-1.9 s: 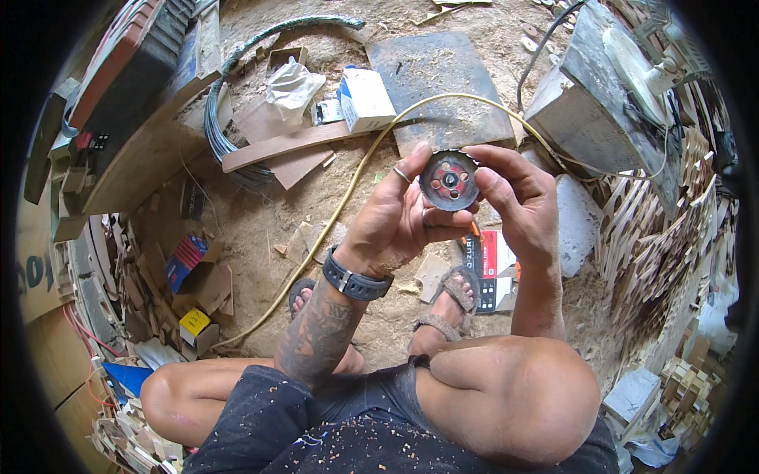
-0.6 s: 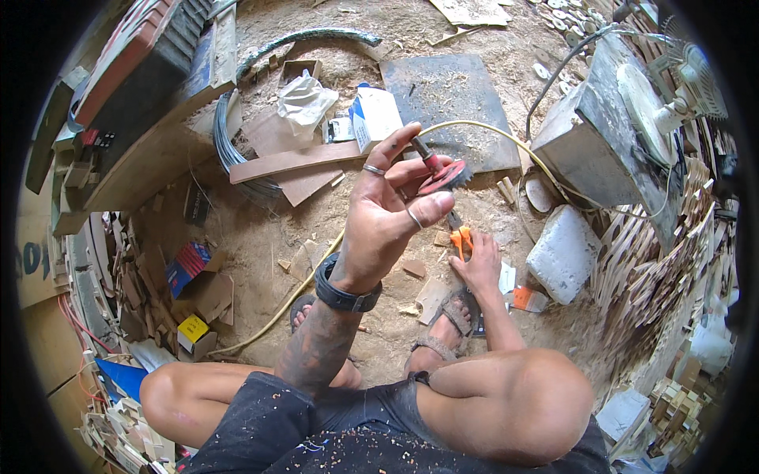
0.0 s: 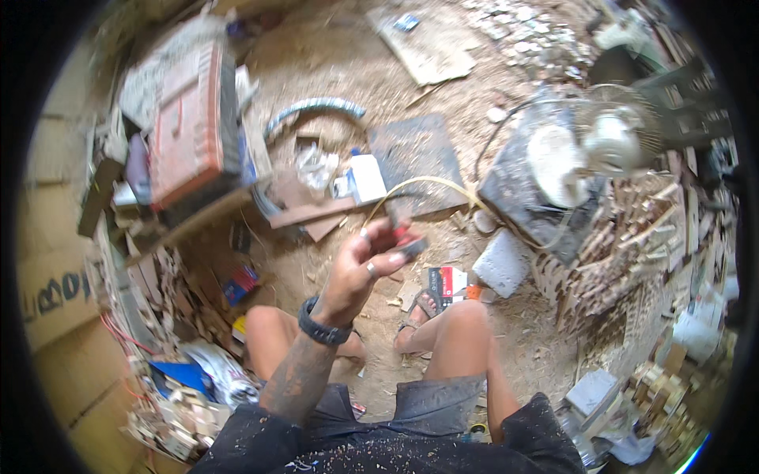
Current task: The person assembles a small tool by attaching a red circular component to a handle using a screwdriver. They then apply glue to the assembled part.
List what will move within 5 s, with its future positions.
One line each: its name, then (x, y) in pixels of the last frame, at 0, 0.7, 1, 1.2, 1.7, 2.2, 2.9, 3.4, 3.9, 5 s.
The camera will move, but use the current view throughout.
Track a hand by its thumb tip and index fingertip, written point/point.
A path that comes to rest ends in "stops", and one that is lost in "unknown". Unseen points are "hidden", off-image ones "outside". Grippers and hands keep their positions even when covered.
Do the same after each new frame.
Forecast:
red hole saw with metal shank: (406, 241) outside outside outside outside outside outside outside outside outside
orange-handled pliers: (431, 335) (427, 458) (326, 450) (263, 437) (330, 460) outside (471, 473) outside outside outside
left hand: (395, 257)/(405, 225) outside outside outside outside outside outside outside outside outside
right hand: (467, 341)/(474, 335) (422, 461)/(406, 461) (323, 450)/(304, 444) (267, 434)/(254, 428) (337, 463)/(315, 444) outside outside/(467, 463) outside outside outside

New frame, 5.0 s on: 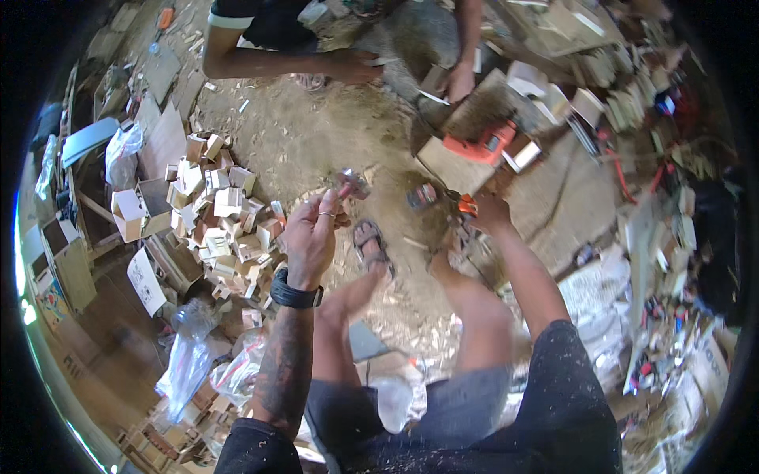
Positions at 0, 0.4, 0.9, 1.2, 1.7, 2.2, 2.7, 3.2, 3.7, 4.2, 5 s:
red hole saw with metal shank: (351, 185) (366, 131) (393, 87) (382, 92) (372, 95) (360, 96) (358, 92) (355, 96) (350, 97) (346, 100) (341, 105)
orange-handled pliers: (465, 204) (453, 170) (447, 177) stops
left hand: (327, 201)/(340, 216) (343, 122)/(342, 144) (371, 88)/(383, 105) (374, 91)/(385, 107) (364, 105)/(378, 114) (353, 105)/(366, 113) (350, 104)/(364, 111) (347, 105)/(361, 115) (342, 107)/(357, 113) (338, 111)/(352, 119) (333, 114)/(339, 126)
right hand: (476, 226)/(481, 208) (457, 176)/(456, 158) (415, 125)/(417, 91) (395, 99)/(399, 77) (387, 100)/(387, 91) (376, 101)/(371, 85) (376, 95)/(370, 78) (371, 99)/(365, 81) (365, 99)/(358, 80) (362, 99)/(354, 82) (355, 107)/(350, 93)

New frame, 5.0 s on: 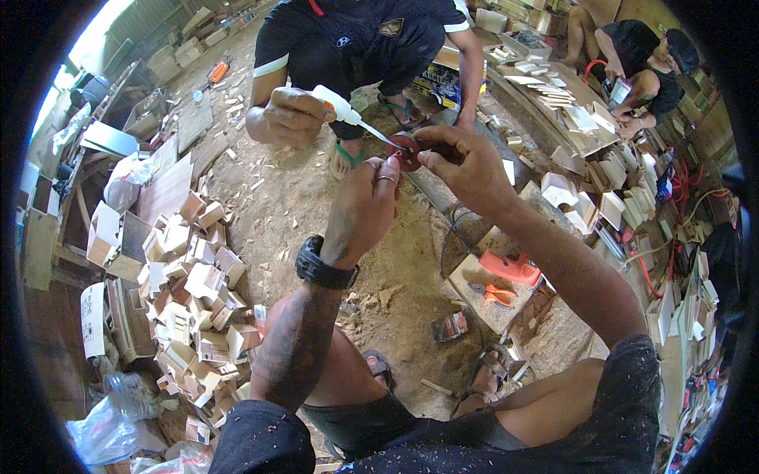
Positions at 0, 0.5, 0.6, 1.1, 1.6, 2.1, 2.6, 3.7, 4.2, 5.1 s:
red hole saw with metal shank: (404, 152) (401, 158) (397, 161) (392, 160) (392, 163) (391, 163) (390, 162) stops
left hand: (392, 161)/(391, 185) (380, 167)/(382, 183) (376, 169)/(378, 182) (369, 168)/(369, 183) (368, 167)/(368, 182) (373, 167)/(367, 180) (374, 168)/(365, 178) (372, 170)/(365, 167) stops
right hand: (423, 157)/(417, 140) (439, 148)/(418, 138) (437, 150)/(415, 142) (429, 146)/(407, 140) (426, 151)/(407, 133) (424, 157)/(408, 132) (419, 162)/(410, 133) (413, 181)/(400, 135) (408, 179)/(398, 139) (405, 177)/(397, 138)

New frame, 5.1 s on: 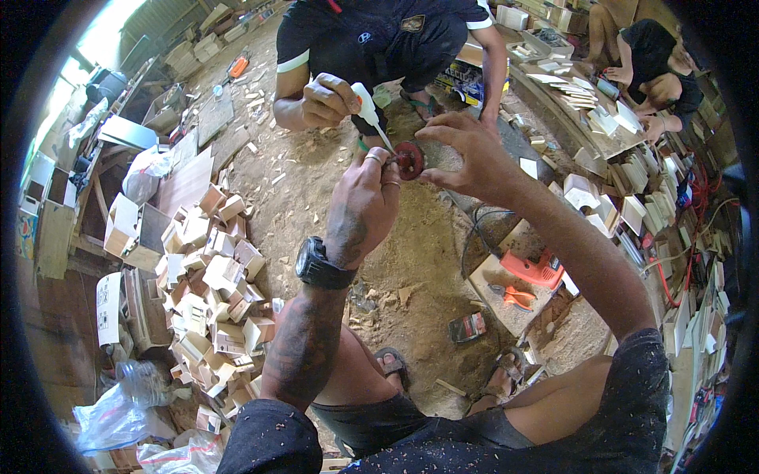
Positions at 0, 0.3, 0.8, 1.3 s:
right hand: (429, 176)/(421, 136) (436, 177)/(423, 132) (446, 175)/(430, 130) (451, 171)/(435, 128)

